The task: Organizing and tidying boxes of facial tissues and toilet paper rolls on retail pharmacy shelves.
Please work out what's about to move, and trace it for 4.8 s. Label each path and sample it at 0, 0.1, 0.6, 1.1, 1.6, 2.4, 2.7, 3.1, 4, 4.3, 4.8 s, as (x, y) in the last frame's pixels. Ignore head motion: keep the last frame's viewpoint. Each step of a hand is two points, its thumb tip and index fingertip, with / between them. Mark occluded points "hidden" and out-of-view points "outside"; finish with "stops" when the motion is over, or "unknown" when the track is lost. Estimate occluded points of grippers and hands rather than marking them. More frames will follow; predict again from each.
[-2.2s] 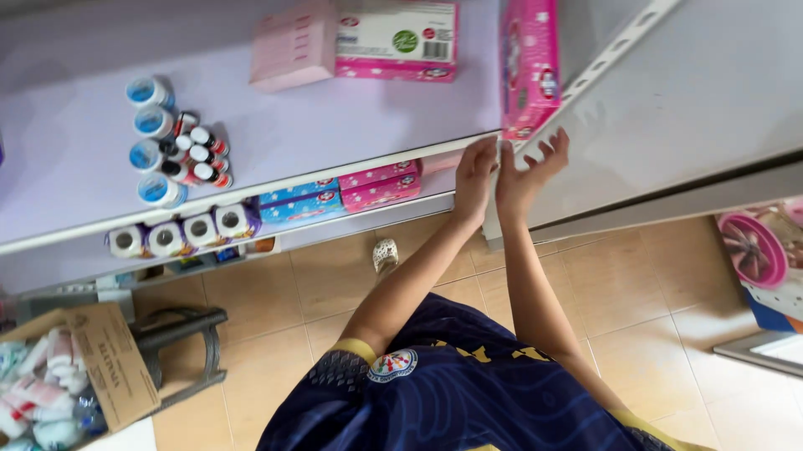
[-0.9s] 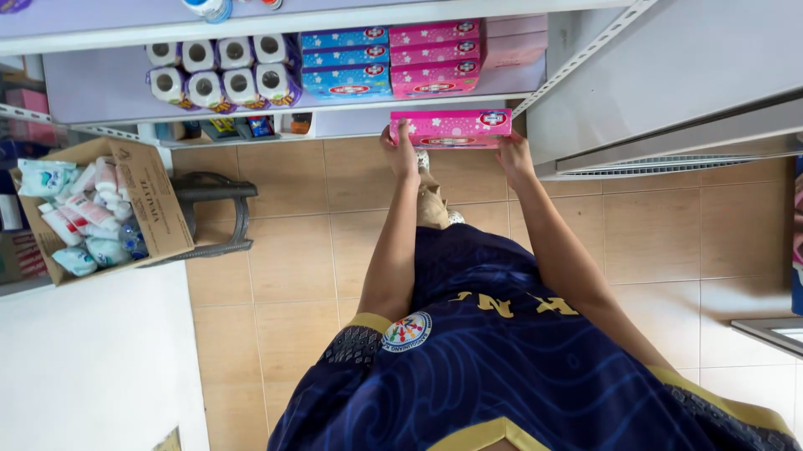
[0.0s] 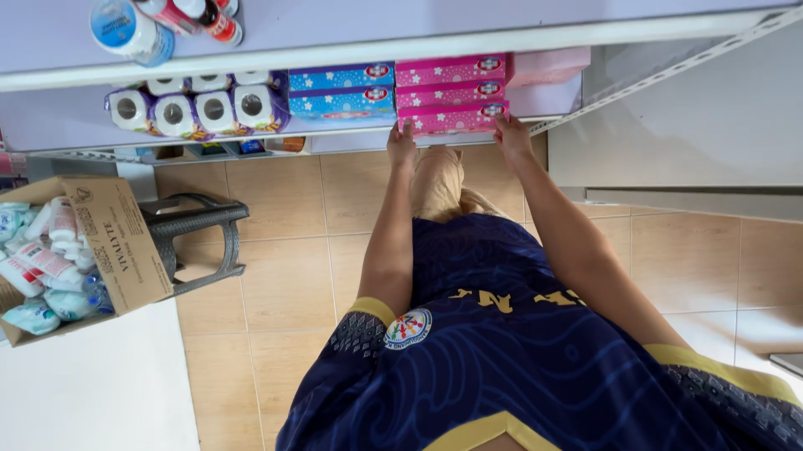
bright pink facial tissue pack: (452, 120) (452, 119) (450, 115) (476, 83) (476, 83) (476, 83) (476, 83) hidden hidden hidden hidden
bright pink facial tissue pack: outside outside outside outside outside outside outside (666, 130) (309, 343) (208, 415) outside
left hand: (410, 120)/(407, 117) (409, 119)/(406, 116) (404, 117)/(399, 119) (502, 152)/(506, 166) outside outside (479, 28)/(472, 33) (435, 135)/(424, 137) (279, 222)/(273, 224) (237, 262)/(231, 263) (226, 311)/(219, 306)
right hand: (499, 113)/(495, 118) (499, 114)/(497, 119) (497, 112)/(493, 110) (494, 138)/(485, 134) outside (629, 35)/(660, 10) (676, 63)/(689, 61) (667, 159)/(682, 154) (513, 238)/(527, 236) (466, 267)/(479, 263) (461, 309)/(474, 305)

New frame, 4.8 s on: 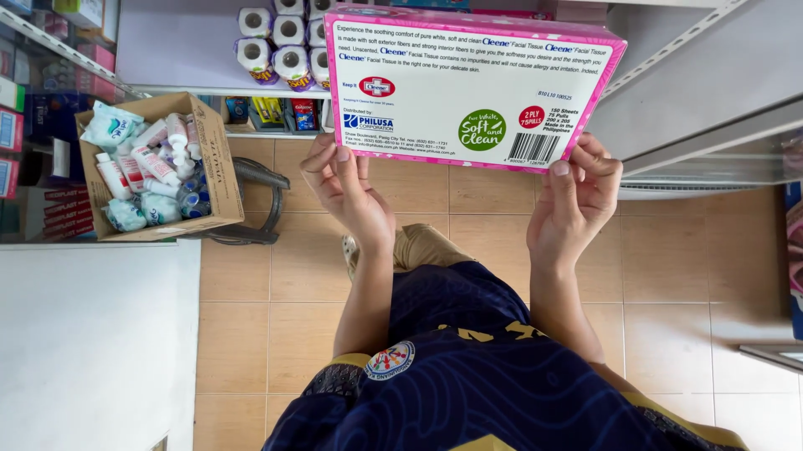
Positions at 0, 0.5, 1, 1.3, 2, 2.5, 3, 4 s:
bright pink facial tissue pack: (469, 89) (461, 76) (492, 66) (495, 64) (482, 59) (490, 52) (503, 60) (517, 96)
left hand: (344, 151)/(335, 148) (340, 143)/(328, 140) (464, 133)/(352, 103) (454, 129)/(350, 98) (448, 126)/(345, 96) (452, 118)/(349, 87) (451, 115)/(372, 75) (479, 140)/(479, 108)
right hand: (562, 159)/(576, 154) (553, 146)/(568, 144) (562, 151)/(587, 141) (577, 157)/(576, 108) (575, 140)/(581, 94) (582, 129)/(591, 97) (561, 136)/(629, 88) (534, 156)/(575, 112)

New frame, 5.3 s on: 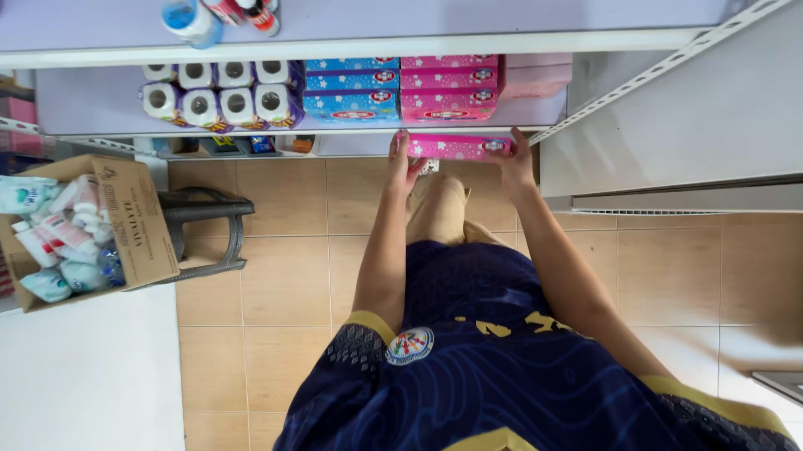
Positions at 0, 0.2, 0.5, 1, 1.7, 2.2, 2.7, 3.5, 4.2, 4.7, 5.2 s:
bright pink facial tissue pack: (459, 148) (458, 145) (455, 144) (452, 125) (421, 86) stops
pale pink box: hidden hidden hidden hidden outside outside outside outside (509, 77) (516, 123) (530, 139)
left hand: (406, 133)/(403, 129) (406, 137)/(402, 132) (407, 140)/(402, 141) (406, 125)/(407, 125) (408, 87)/(424, 95) outside outside (476, 29)/(516, 34) (504, 149)/(458, 83) (480, 132)/(490, 101) (497, 154)/(513, 125)
right hand: (484, 154)/(503, 126) (490, 146)/(497, 130) (491, 140)/(494, 134) (488, 124)/(497, 121) (463, 82)/(459, 72) outside outside (511, 47)/outside (547, 128)/(542, 104) (521, 131)/(544, 107) (538, 138)/(555, 140)

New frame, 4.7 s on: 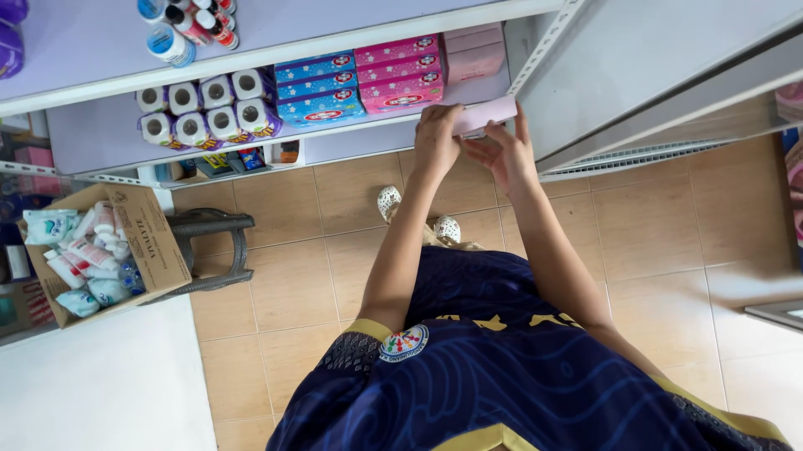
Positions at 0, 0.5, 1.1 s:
pale pink box: (483, 116) (502, 130) (518, 124)
left hand: (455, 131)/(460, 100) (476, 148)/(486, 120) (493, 135)/(487, 126)
right hand: (493, 123)/(512, 98) (512, 128)/(530, 127) (523, 118)/(545, 116)

